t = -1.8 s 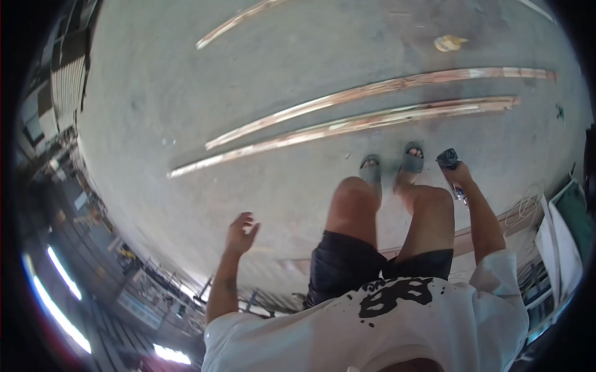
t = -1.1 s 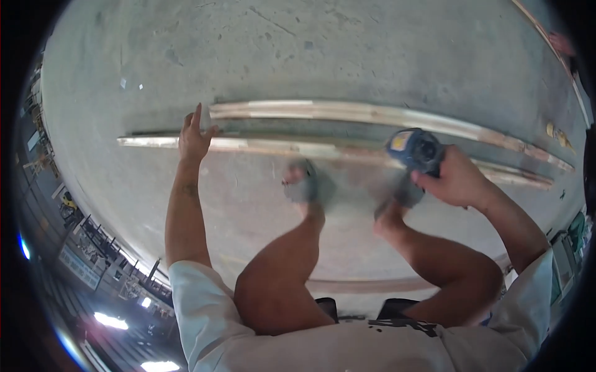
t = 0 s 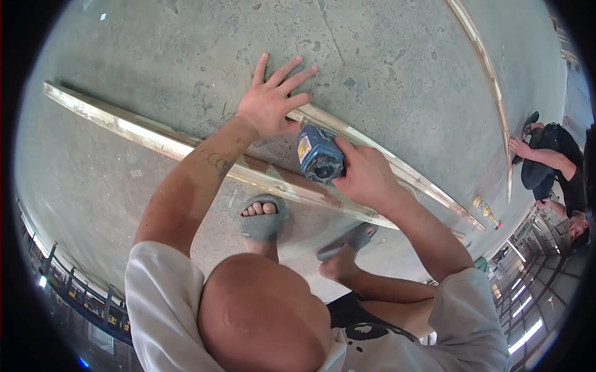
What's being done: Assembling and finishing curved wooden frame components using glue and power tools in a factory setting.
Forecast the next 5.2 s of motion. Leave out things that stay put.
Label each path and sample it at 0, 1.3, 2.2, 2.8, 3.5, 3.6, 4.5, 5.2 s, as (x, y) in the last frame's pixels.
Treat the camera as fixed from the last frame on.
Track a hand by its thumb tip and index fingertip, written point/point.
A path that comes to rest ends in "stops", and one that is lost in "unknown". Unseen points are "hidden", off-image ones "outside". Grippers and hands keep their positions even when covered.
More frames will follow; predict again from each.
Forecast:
blue pneumatic nail gun: (320, 154) (331, 145) (377, 172) (376, 173) (439, 237) (433, 228) (410, 207) (406, 206)
curved wooden strip with knots: (410, 175) (414, 178) (434, 184) (430, 182) (388, 178) (391, 176) (385, 173) (377, 171)
left hand: (298, 124)/(300, 102) (301, 128)/(300, 106) (301, 127)/(294, 97) (301, 124)/(296, 96) (171, 75)/(167, 23) (272, 128)/(294, 82) (336, 162)/(357, 155) (325, 156)/(351, 154)
right hand: (338, 175)/(334, 142) (345, 163)/(342, 136) (387, 190)/(386, 163) (388, 191)/(385, 162) (433, 244)/(441, 229) (425, 237)/(431, 227) (414, 217)/(417, 203) (414, 217)/(418, 199)

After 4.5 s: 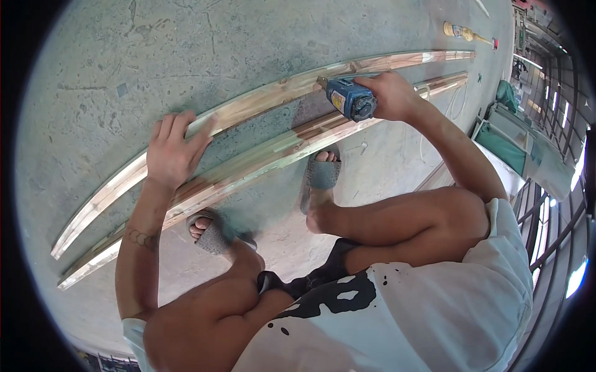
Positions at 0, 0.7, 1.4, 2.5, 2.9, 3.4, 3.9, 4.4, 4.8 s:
blue pneumatic nail gun: (351, 99) (341, 104) (401, 104) (360, 74) (364, 79) (320, 107) (316, 112) (406, 109) (402, 154)
curved wooden strip with knots: (270, 96) (261, 101) (166, 146) (153, 148) (155, 146) (159, 154) (161, 153) (123, 177) (141, 165)
left hand: (205, 141)/(211, 117) (193, 145)/(208, 121) (137, 175)/(112, 139) (129, 178)/(120, 166) (130, 168)/(122, 156) (144, 171)/(138, 155) (149, 170)/(141, 154) (99, 205)/(86, 188) (99, 210)/(86, 193)
right hand: (366, 105)/(355, 88) (367, 105)/(353, 82) (383, 124)/(383, 104) (386, 146)/(369, 128) (386, 102)/(371, 84) (338, 104)/(328, 89) (343, 109)/(326, 91) (400, 123)/(404, 106) (392, 158)/(397, 157)

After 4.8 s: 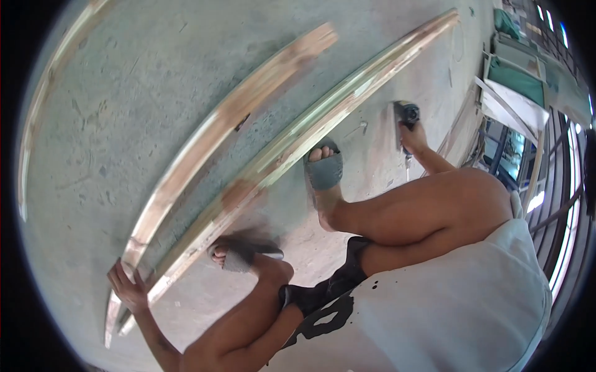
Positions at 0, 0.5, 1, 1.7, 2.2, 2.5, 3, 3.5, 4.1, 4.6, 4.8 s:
blue pneumatic nail gun: (407, 121) (397, 130) (381, 124) (385, 140) (361, 138) stops
curved wooden strip with knots: (151, 220) (199, 184) (201, 180) (232, 164) stops
curved wooden strip, reddish and pale: (86, 19) (86, 19) (86, 19) outside (243, 12) outside outside (347, 41) (249, 68) (238, 58) (242, 57)
left hand: (132, 267)/(116, 258) (157, 248)/(144, 233) (186, 231)/(173, 224) (74, 95)/(60, 95) (108, 243)/(90, 239) (115, 217)/(83, 203) (92, 216)/(79, 223) (125, 254)/(105, 255) (120, 234)/(103, 228) (98, 253)/(84, 246) (104, 249)/(90, 242)
right hand: (401, 125)/(406, 121) (386, 132)/(390, 130) (370, 129)/(375, 126) (376, 138)/(375, 134) (355, 138)/(360, 137) (351, 28)/(346, 2) outside (456, 28)/(456, 10) (334, 35)/(327, 19) (325, 21)/(314, 8) (328, 19)/(319, 4)

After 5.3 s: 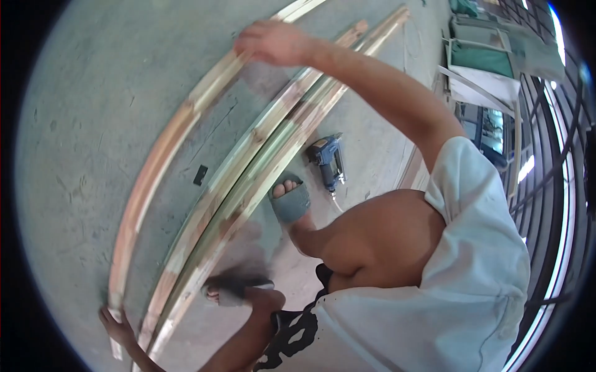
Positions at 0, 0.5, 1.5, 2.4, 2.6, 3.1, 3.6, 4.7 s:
blue pneumatic nail gun: (327, 161) (327, 161) (327, 161) (349, 146) (379, 98) (134, 314) (123, 303) (147, 251)
curved wooden strip, reddish and pale: (205, 93) (218, 105) (245, 97) (190, 136) (201, 125) (194, 133) (147, 201) (197, 126)
left hand: (117, 313)/(103, 311) (111, 279)/(97, 272) (138, 284)/(118, 286) (149, 252)/(129, 247) (146, 249)/(123, 241) (140, 256)/(123, 247) (140, 253)/(122, 249) (132, 280)/(114, 279)
right hand: (246, 56)/(235, 47) (249, 88)/(240, 76) (343, 22)/(330, 7) (347, 134)/(345, 130) (385, 78)/(379, 75) (169, 264)/(150, 252) (161, 247)/(141, 232) (215, 184)/(194, 167)

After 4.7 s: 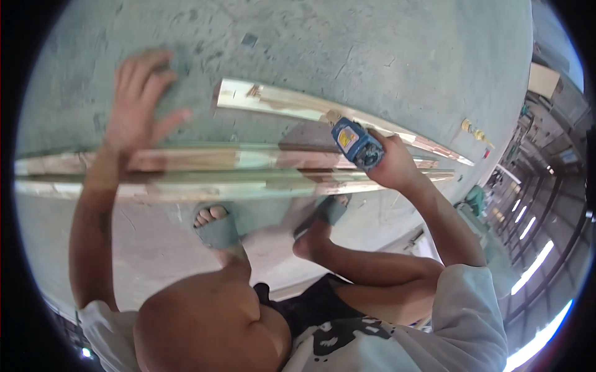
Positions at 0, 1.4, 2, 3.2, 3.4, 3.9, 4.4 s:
blue pneumatic nail gun: (356, 143) (416, 159) (337, 140) (376, 150) (375, 150) (368, 143) (435, 195)
curved wooden strip, reddish and pale: (410, 138) (380, 126) (363, 120) (341, 115) (339, 115) (334, 114) (295, 93)
left hand: (192, 107)/(183, 77) (207, 127)/(200, 74) (277, 116)/(282, 91) (318, 125)/(331, 104) (317, 123)/(327, 106) (313, 121)/(323, 102) unknown
right hand: (364, 160)/(364, 138) (410, 172)/(410, 158) (351, 160)/(343, 129) (381, 166)/(379, 137) (383, 165)/(378, 135) (383, 157)/(380, 135) (428, 204)/(430, 192)

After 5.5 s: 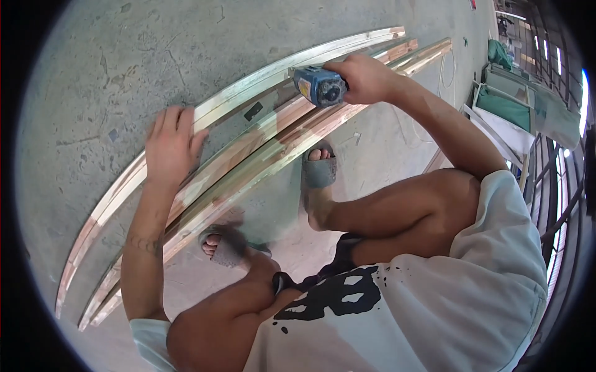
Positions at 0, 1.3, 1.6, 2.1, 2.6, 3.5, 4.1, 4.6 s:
blue pneumatic nail gun: (319, 86) (331, 75) (366, 59) (312, 105) (302, 111) (300, 130) (270, 138) (242, 145)
curved wooden strip, reddish and pale: (200, 115) (171, 139) (112, 224) (138, 197) (138, 200) (120, 218) (131, 207) (130, 208)
left hand: (198, 136)/(187, 110) (164, 160)/(154, 144) (122, 224)/(103, 197) (192, 161)/(185, 139) (192, 161)/(185, 140) (167, 179)/(153, 162) (199, 157)/(187, 141) (202, 152)/(188, 137)
right hand: (341, 91)/(329, 79) (344, 81)/(330, 65) (373, 75)/(366, 59) (334, 109)/(314, 95) (319, 112)/(304, 102) (320, 127)/(291, 107) (293, 136)/(265, 119) (262, 141)/(244, 129)

